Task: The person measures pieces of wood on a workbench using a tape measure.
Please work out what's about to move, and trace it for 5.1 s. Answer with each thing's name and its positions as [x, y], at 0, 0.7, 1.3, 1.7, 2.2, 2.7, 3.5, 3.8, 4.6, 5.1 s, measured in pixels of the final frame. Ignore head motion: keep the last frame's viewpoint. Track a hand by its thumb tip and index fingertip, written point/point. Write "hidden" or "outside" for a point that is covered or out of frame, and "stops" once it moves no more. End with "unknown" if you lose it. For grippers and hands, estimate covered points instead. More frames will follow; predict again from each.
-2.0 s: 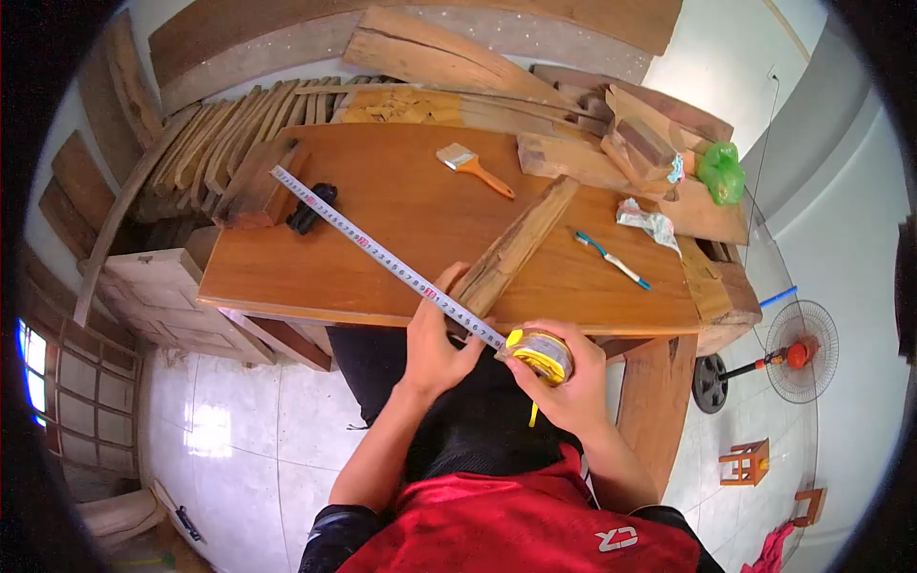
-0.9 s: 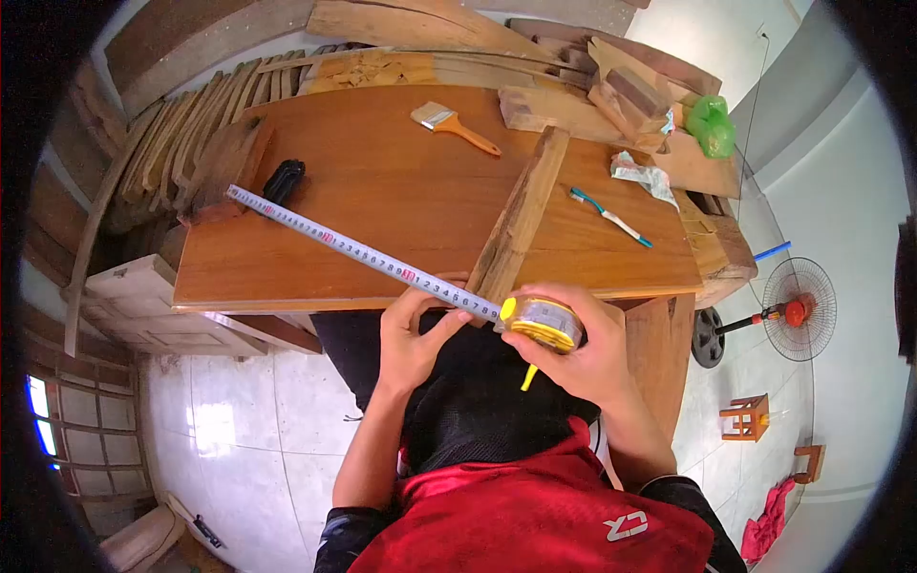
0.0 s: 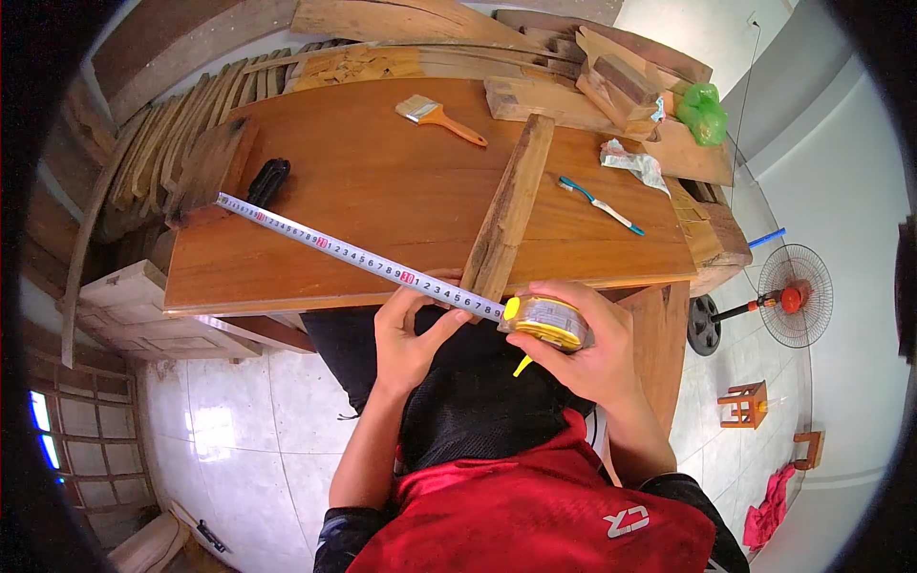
yellow tape measure: hidden hidden [546, 316] [551, 311] [550, 304] stops
left hand: [459, 314]/[447, 284] [464, 309]/[456, 287] [466, 307]/[455, 289] [467, 308]/[452, 289] [463, 306]/[451, 285] [460, 305]/[450, 282] [493, 329]/[462, 254] [489, 312]/[475, 242] stops

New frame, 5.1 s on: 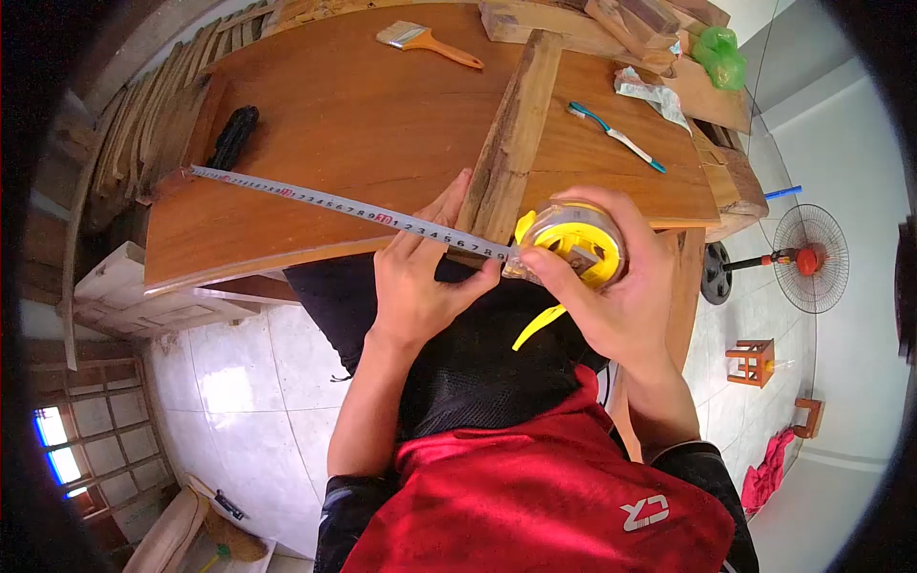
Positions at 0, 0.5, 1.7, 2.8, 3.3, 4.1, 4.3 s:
yellow tape measure: [570, 248] [598, 263] [629, 269] [659, 247] [647, 254] [673, 213] [719, 235]
rectangular wooden block: [512, 138] [511, 139] [509, 141] [511, 135] [523, 141] [491, 124] [499, 146]
left hand: [485, 256]/[468, 176] [488, 257]/[464, 178] [487, 249]/[476, 194] [503, 254]/[474, 193] [535, 267]/[513, 213] [587, 246]/[611, 185] [519, 163]/[504, 78]
right hand: [531, 258]/[562, 203] [559, 276]/[591, 219] [604, 272]/[644, 225] [619, 280]/[678, 198] [597, 276]/[670, 194] [650, 210]/[678, 179] [705, 235]/[719, 203]

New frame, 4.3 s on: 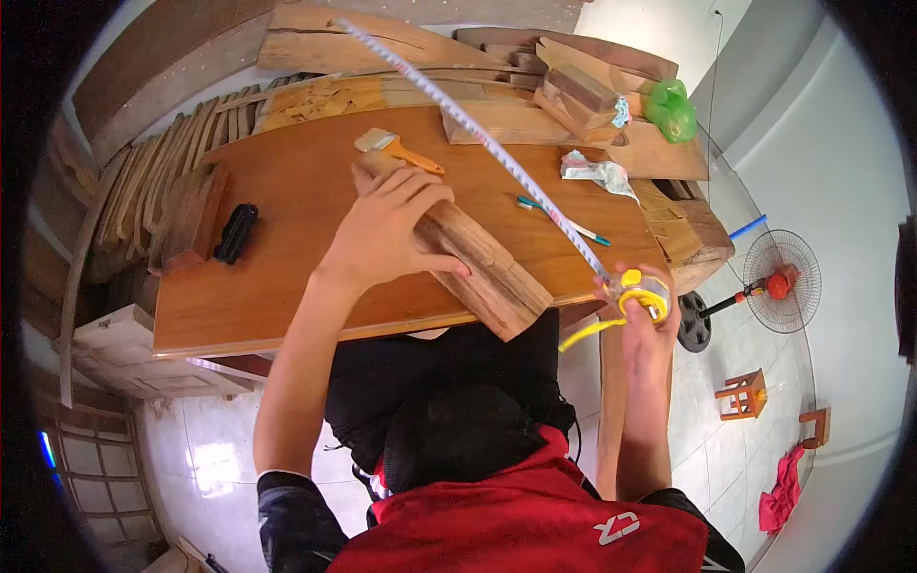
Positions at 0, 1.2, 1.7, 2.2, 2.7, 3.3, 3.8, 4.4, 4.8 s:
yellow tape measure: [642, 295] [601, 294] [611, 286] [610, 287] [610, 284] [606, 288] stops
rectangular wooden block: [456, 246] [439, 255] stops
left hand: [463, 265]/[448, 196] [321, 289]/[316, 281] [305, 256]/[302, 246] [309, 261]/[303, 246] [311, 269]/[303, 251] stops
right hand: [627, 298]/[641, 267] [585, 311]/[601, 271] [594, 304]/[615, 264] [595, 300]/[615, 265] [597, 296]/[616, 261] [591, 301]/[611, 267] stops

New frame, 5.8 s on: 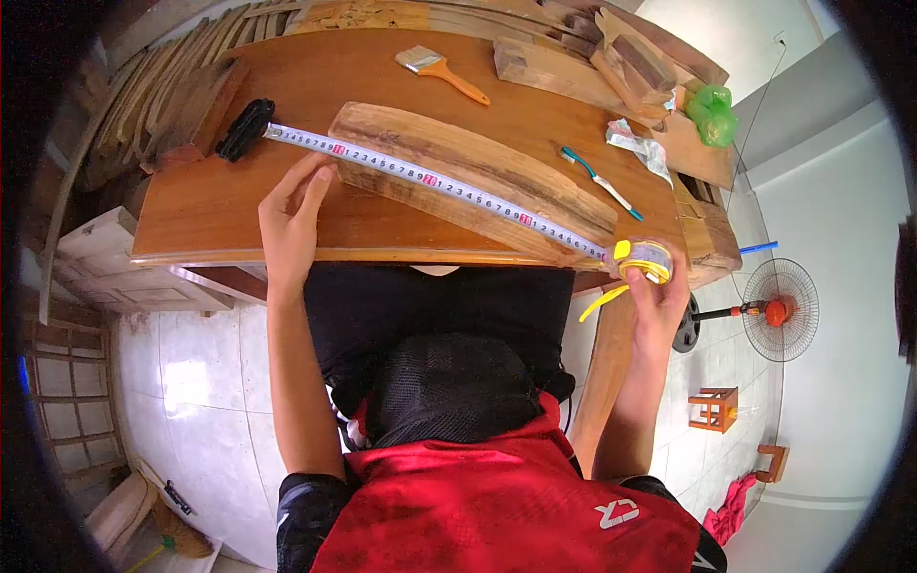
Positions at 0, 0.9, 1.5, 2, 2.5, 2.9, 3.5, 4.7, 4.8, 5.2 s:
yellow tape measure: [643, 261] [642, 262] [644, 263] [646, 262] [643, 269] [642, 274] [641, 271] [638, 277] [605, 289] [511, 327]
rectangular wooden block: [474, 182] [474, 182] [474, 182] [474, 182] [474, 182] [474, 182] [474, 182] [453, 187] [458, 173] [487, 172]
left hand: [322, 171]/[328, 155] [327, 170]/[329, 154] [326, 172]/[327, 154] [327, 171]/[328, 152] [326, 171]/[326, 151] [326, 171]/[326, 153] [324, 172]/[327, 155] [361, 235]/[312, 203] [388, 231]/[335, 208] [462, 285]/[424, 220]
right hand: [626, 268]/[652, 241] [625, 272]/[652, 241] [629, 270]/[656, 240] [629, 269]/[656, 240] [620, 281]/[653, 250] [616, 286]/[651, 256] [616, 285]/[650, 255] [620, 283]/[654, 260] [583, 298]/[624, 273] [485, 344]/[532, 311]

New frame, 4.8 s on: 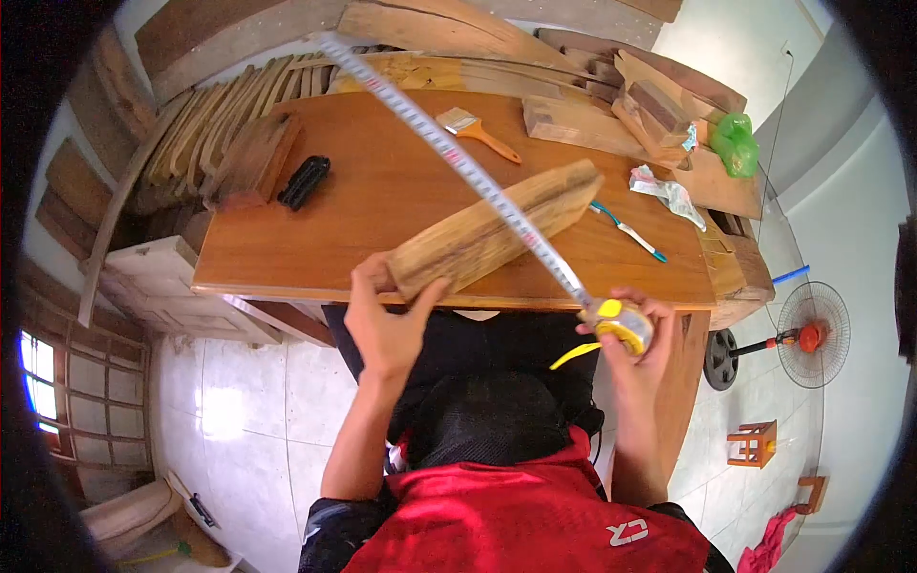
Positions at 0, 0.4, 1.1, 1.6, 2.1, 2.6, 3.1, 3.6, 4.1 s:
yellow tape measure: [620, 325] [538, 360] [559, 349] [569, 346] stops
rectangular wooden block: [494, 229] [518, 227] [525, 232] stops
left hand: [436, 279]/[391, 258] [498, 324]/[466, 271] [475, 337]/[478, 296] [486, 341]/[486, 297] [491, 336]/[482, 277] [489, 333]/[477, 273] [482, 329]/[470, 295] [483, 327]/[471, 300] [481, 331]/[472, 306]
right hand: [601, 334]/[637, 311] [516, 374]/[555, 345] [534, 368]/[568, 328] [547, 367]/[581, 325] [553, 361]/[586, 320] [552, 365]/[587, 321] stops

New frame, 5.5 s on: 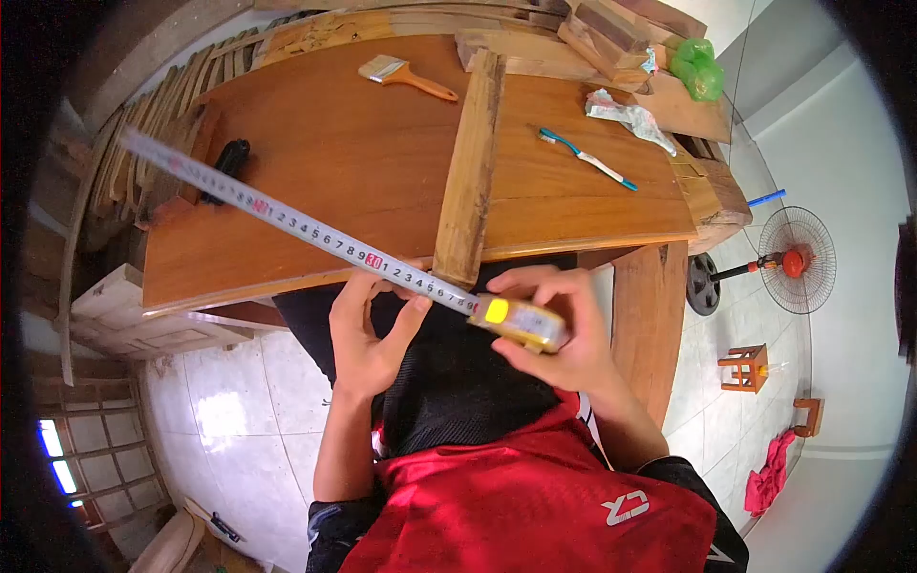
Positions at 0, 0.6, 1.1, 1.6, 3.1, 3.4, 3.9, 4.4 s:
yellow tape measure: [521, 322] [587, 285] [639, 280] [651, 277] [616, 214] [619, 215] [625, 213] [631, 210]
rectangular wooden block: [470, 169] [470, 169] [454, 184] [468, 170] [422, 193] stops
left hand: [422, 297]/[411, 273] [439, 157]/[491, 113] [420, 178]/[458, 120] [476, 197]/[445, 125] [257, 215]/[265, 197] [254, 218]/[264, 207] [269, 216]/[265, 199] [272, 214]/[265, 200]
right hand: [498, 345]/[536, 300] [568, 281]/[594, 242] [620, 280]/[648, 244] [627, 288]/[654, 245] [586, 233]/[597, 193] [585, 233]/[594, 193] [593, 232]/[603, 193] [602, 227]/[611, 190]

